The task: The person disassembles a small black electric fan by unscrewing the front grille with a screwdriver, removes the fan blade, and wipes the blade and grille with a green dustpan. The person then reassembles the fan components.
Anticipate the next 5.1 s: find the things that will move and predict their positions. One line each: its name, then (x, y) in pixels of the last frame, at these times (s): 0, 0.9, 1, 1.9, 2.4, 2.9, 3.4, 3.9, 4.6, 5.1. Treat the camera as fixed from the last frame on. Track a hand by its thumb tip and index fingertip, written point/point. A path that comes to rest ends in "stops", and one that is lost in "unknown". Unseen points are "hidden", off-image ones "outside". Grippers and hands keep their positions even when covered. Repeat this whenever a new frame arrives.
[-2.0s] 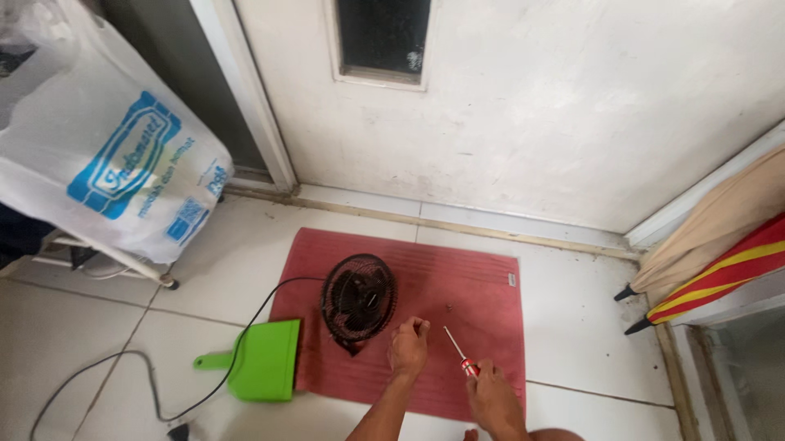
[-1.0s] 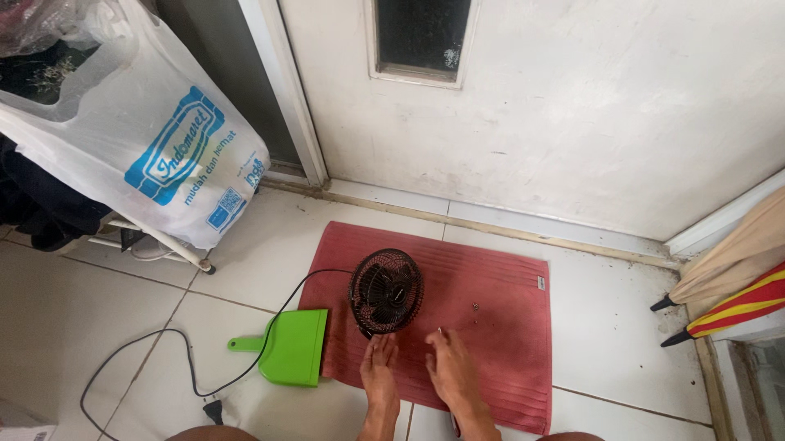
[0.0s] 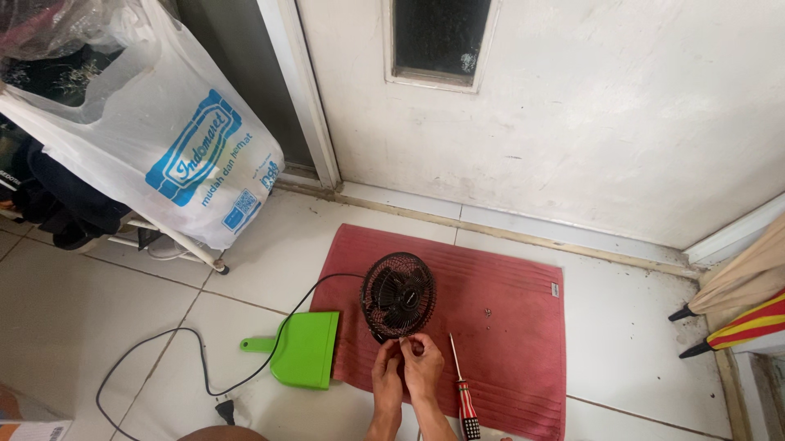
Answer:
red and white screwdriver: (464, 391) (464, 391) (464, 391) (464, 391) (464, 391) (464, 391) (464, 391) (447, 376) (397, 388) (404, 338)
left hand: (394, 355)/(400, 339) (397, 345)/(404, 340) (398, 345)/(405, 341) (399, 341)/(404, 344) (399, 340)/(403, 345) (399, 339)/(404, 342) (370, 345)/(373, 346) (366, 314)/(359, 302) (365, 308)/(365, 298) (364, 301)/(367, 302)
right hand: (404, 338)/(406, 339) (406, 339)/(406, 339) (407, 339)/(407, 339) (410, 339)/(410, 340) (410, 341)/(412, 339) (409, 342)/(412, 342) (485, 338)/(492, 332) (443, 411)/(461, 367) (410, 407)/(424, 382) (457, 360)/(455, 338)

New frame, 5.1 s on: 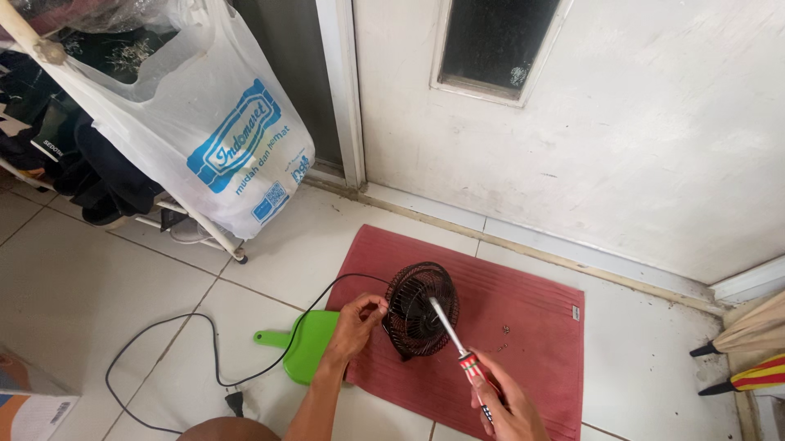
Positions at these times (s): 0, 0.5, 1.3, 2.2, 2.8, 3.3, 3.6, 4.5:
red and white screwdriver: (467, 360) (440, 348) (436, 344) (435, 340) (434, 340) (426, 327) stops
right hand: (479, 379)/(477, 356) (446, 362)/(436, 336) (441, 354)/(434, 333) (442, 351)/(434, 333) (441, 349)/(432, 332) (435, 338)/(445, 330) (437, 340)/(431, 317) (435, 339)/(446, 324)

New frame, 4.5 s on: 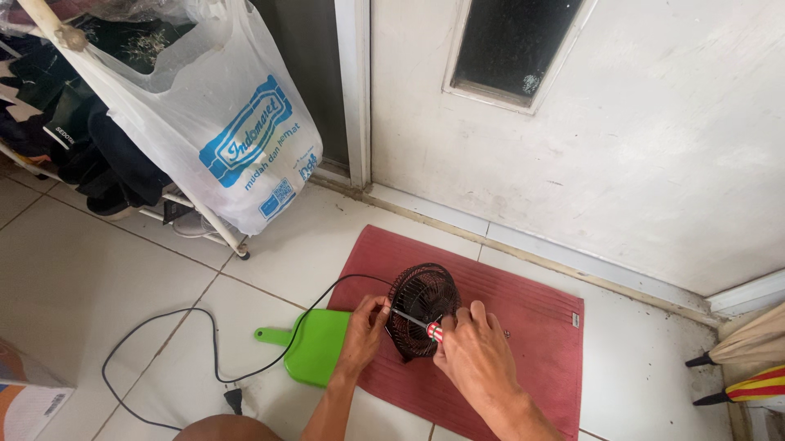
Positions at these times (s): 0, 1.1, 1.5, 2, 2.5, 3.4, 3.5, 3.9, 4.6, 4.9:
red and white screwdriver: (434, 331) (433, 325) (433, 324) (433, 318) stops
right hand: (441, 343)/(453, 328) (454, 337)/(449, 315) (450, 336)/(452, 312) (458, 327)/(453, 307) (462, 322)/(456, 302) (444, 314)/(459, 291) (450, 314)/(470, 286) (451, 325)/(468, 297) (457, 339)/(470, 300) (449, 344)/(463, 307)

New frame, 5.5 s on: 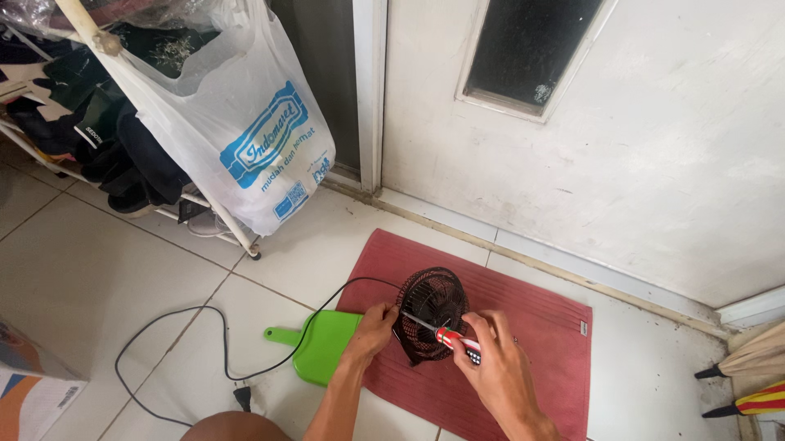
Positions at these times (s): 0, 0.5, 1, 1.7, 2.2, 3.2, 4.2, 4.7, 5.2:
red and white screwdriver: (446, 337) (443, 327) (444, 344) (438, 345) (448, 334) (447, 347) (544, 402) (601, 402) outside
left hand: (395, 307)/(400, 312) (396, 306)/(401, 313) (396, 306)/(399, 313) (394, 304)/(398, 309) (396, 310)/(398, 309) (371, 308)/(381, 317) (468, 386)/(469, 379) (504, 365)/(506, 354) (444, 371)/(450, 348)
right hand: (455, 344)/(466, 313) (456, 339)/(474, 327) (454, 339)/(476, 327) (465, 341)/(464, 309) (468, 338)/(483, 325) (464, 354)/(470, 328) (543, 418)/(552, 416) (549, 420)/(553, 438) (507, 387)/(533, 361)

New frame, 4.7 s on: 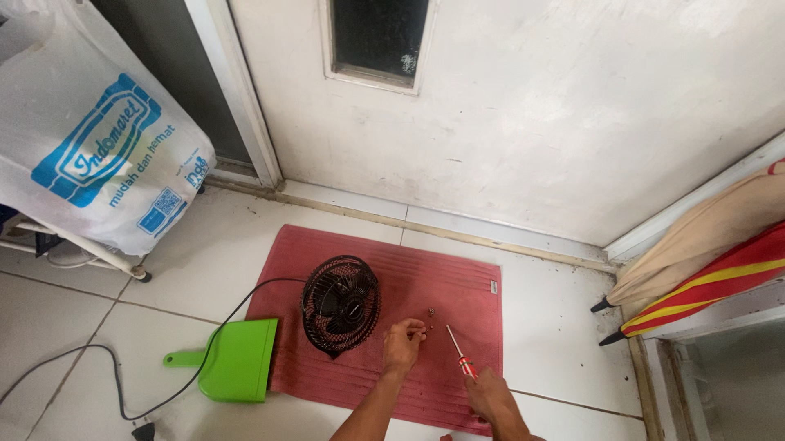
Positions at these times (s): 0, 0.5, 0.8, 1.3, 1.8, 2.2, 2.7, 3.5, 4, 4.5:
round black front fan grille: (342, 301) (342, 301) (340, 293) (365, 293) (407, 332) (386, 354) (383, 363) (382, 366) (358, 388) (326, 426)
red and white screwdriver: (467, 365) (425, 422) stops
left hand: (420, 335)/(422, 324) (347, 359)/(349, 335) (311, 333)/(296, 300) (308, 325)/(309, 309) (368, 331)/(375, 329) (366, 350)/(372, 346) (369, 358)/(376, 352) (365, 358)/(372, 351) (319, 368)/(329, 364) (300, 385)/(304, 385)
right hand: (468, 377)/(475, 392) (421, 357)/(444, 327) (319, 344)/(349, 267) (339, 341)/(373, 263) (375, 373)/(419, 296) (374, 359)/(378, 345) (379, 361)/(381, 353) (374, 360)/(378, 353) (428, 325)/(431, 323) (437, 329)/(438, 323)

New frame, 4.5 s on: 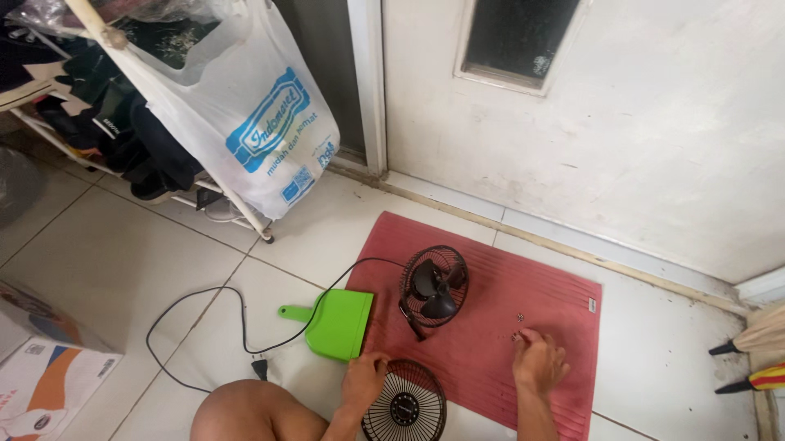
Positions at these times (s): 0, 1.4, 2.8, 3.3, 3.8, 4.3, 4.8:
small black electric fan: (433, 287) (433, 287) (433, 287) (424, 283) (415, 276) stops
green dustpan: (337, 323) (365, 373) (309, 338) stops
green hand brush with black bristles: hidden (379, 372) (489, 332) (449, 355) (456, 305) (436, 326) (437, 311)
left hand: (385, 361)/(387, 362) (339, 356)/(343, 340) (378, 316)/(356, 286) (392, 267)/(406, 241) (397, 298)/(394, 283) (400, 297)/(394, 290) (397, 296)/(395, 289)
right hand: (520, 339)/(522, 333) (394, 381)/(410, 358) (509, 362)/(531, 333) (452, 364)/(452, 341) (447, 324)/(453, 304) (440, 333)/(446, 321) (444, 321)/(449, 313)

